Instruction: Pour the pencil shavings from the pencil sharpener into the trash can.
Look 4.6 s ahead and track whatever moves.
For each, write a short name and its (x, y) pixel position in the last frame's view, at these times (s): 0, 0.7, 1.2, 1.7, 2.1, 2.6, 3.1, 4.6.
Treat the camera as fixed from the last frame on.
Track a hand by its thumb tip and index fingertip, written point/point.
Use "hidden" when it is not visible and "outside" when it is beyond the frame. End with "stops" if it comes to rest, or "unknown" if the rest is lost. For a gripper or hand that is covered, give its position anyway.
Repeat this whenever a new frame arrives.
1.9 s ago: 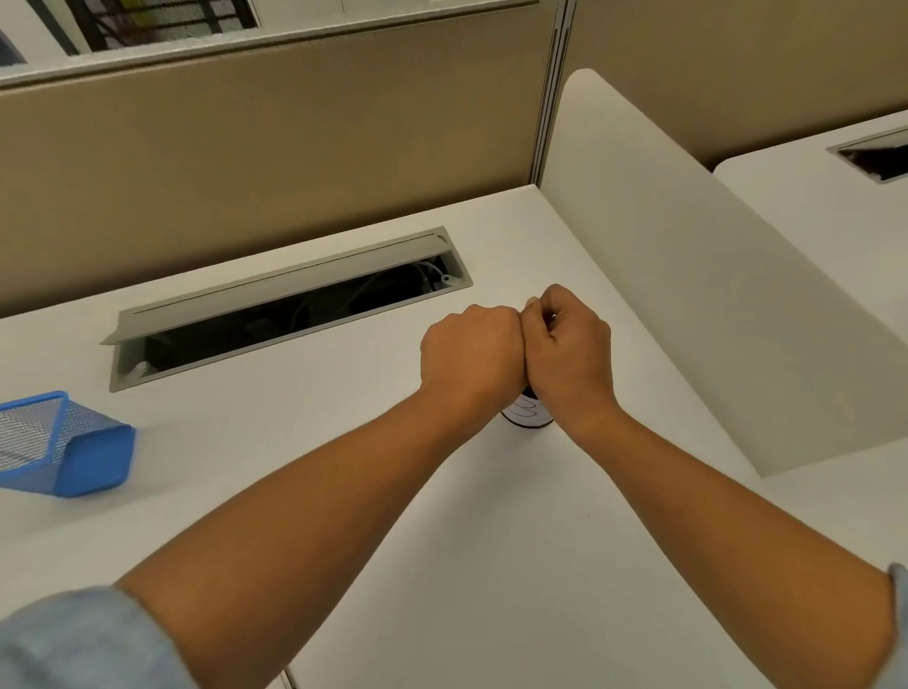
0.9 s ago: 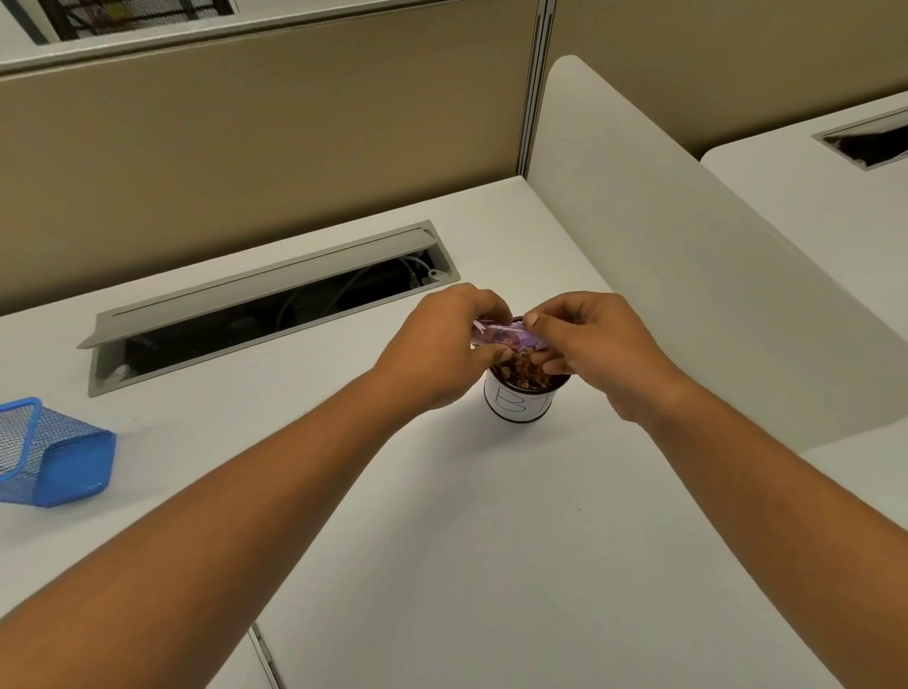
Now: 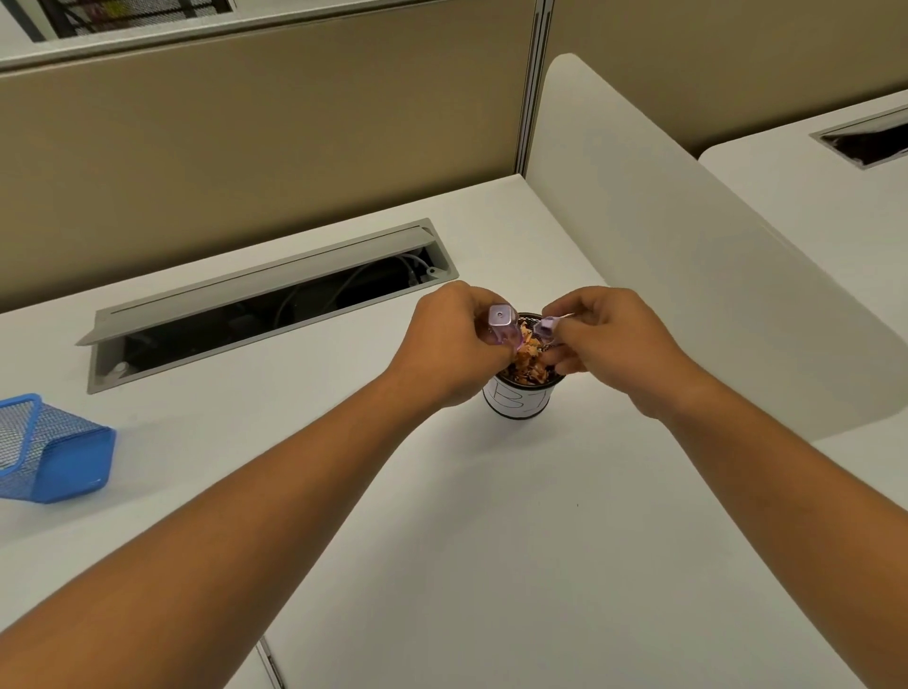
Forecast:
translucent purple sharpener container: (502, 324) (502, 330) (505, 327) (504, 327) (499, 327) (491, 329) (492, 337) outside
lilac sharpener cap: (548, 330) (549, 331) (545, 336) (544, 334) (544, 336) (542, 326) (548, 334) outside
left hand: (510, 342)/(516, 326) (513, 344)/(519, 325) (511, 343)/(522, 325) (510, 343)/(520, 328) (510, 344)/(518, 325) (506, 341)/(510, 318) (502, 346)/(503, 315) outside
right hand: (547, 322)/(543, 322) (535, 352)/(535, 331) (548, 342)/(529, 331) (541, 343)/(528, 332) (529, 356)/(532, 333) (539, 323)/(530, 316) (545, 331)/(538, 325) outside

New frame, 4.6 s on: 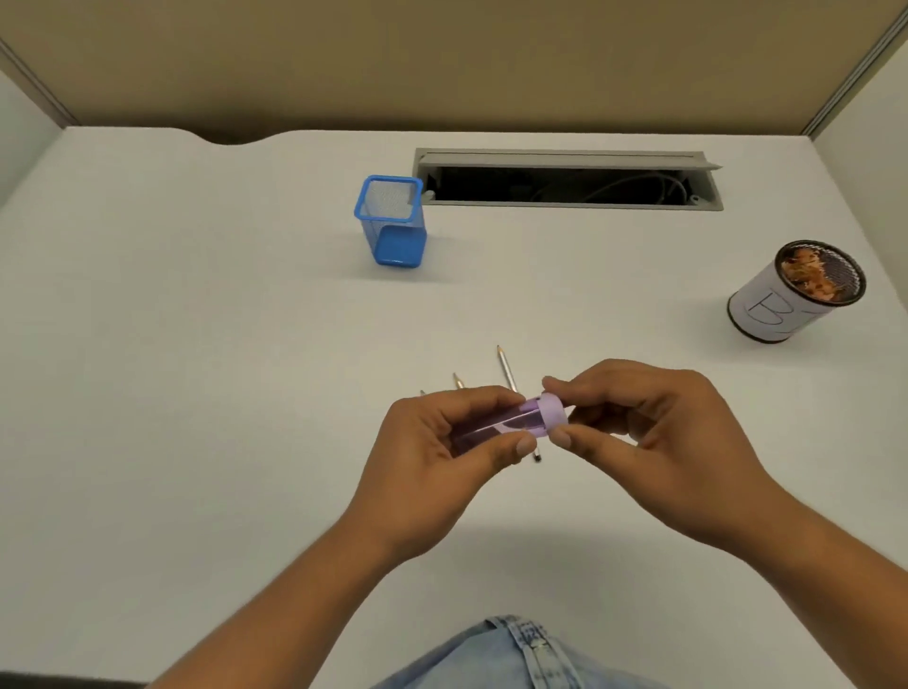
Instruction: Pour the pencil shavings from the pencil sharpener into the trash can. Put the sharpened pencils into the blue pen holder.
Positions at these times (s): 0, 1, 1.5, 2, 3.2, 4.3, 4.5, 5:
translucent purple sharpener container: (502, 425) (401, 428) (392, 438) stops
lilac sharpener cap: (552, 413) (423, 428) (424, 436) stops
short dark pencil: (423, 393) (423, 393) (423, 393) (423, 393) (412, 362) (381, 219) hidden hidden
medium silver striped pencil: (460, 384) (460, 384) (460, 384) (460, 384) (471, 329) (406, 215) (402, 218) (393, 242)
left hand: (528, 442)/(535, 406) (405, 432)/(407, 421) (407, 416)/(396, 371) (398, 372)/(425, 369) (402, 349)/(407, 347) (382, 206)/(385, 193) (385, 216)/(387, 196) (369, 235)/(365, 201)
right hand: (555, 433)/(540, 402) (414, 434)/(415, 420) (487, 366)/(492, 353) (509, 389)/(513, 384) (470, 319)/(470, 294) (405, 201)/(406, 197) (404, 213)/(404, 208) (428, 225)/(426, 214)

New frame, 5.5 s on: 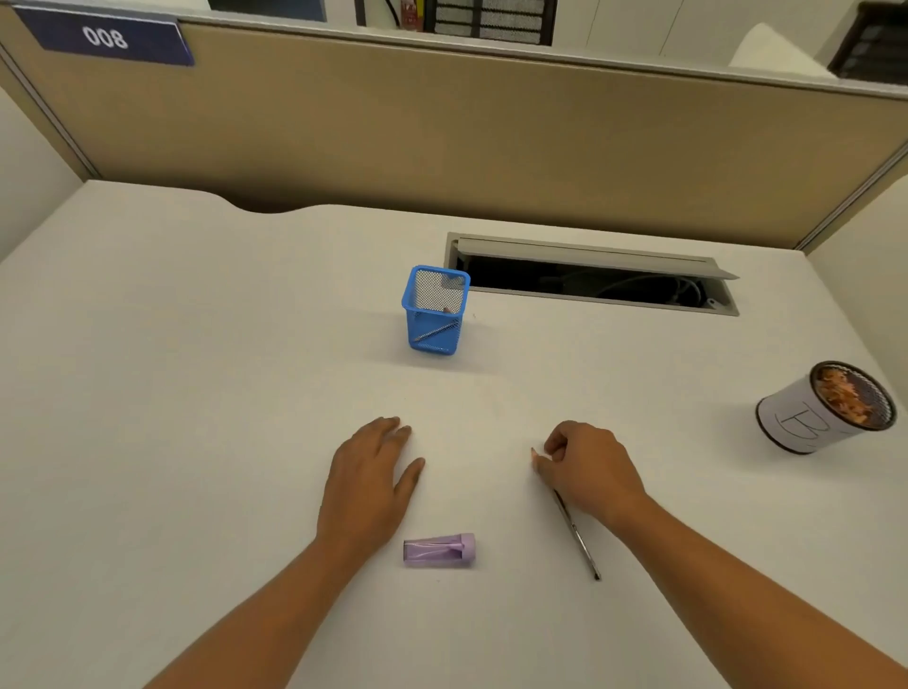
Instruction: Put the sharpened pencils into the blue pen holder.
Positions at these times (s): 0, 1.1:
long silver striped pencil: (566, 516) (440, 284)
right hand: (539, 456)/(548, 454) (470, 259)/(467, 257)

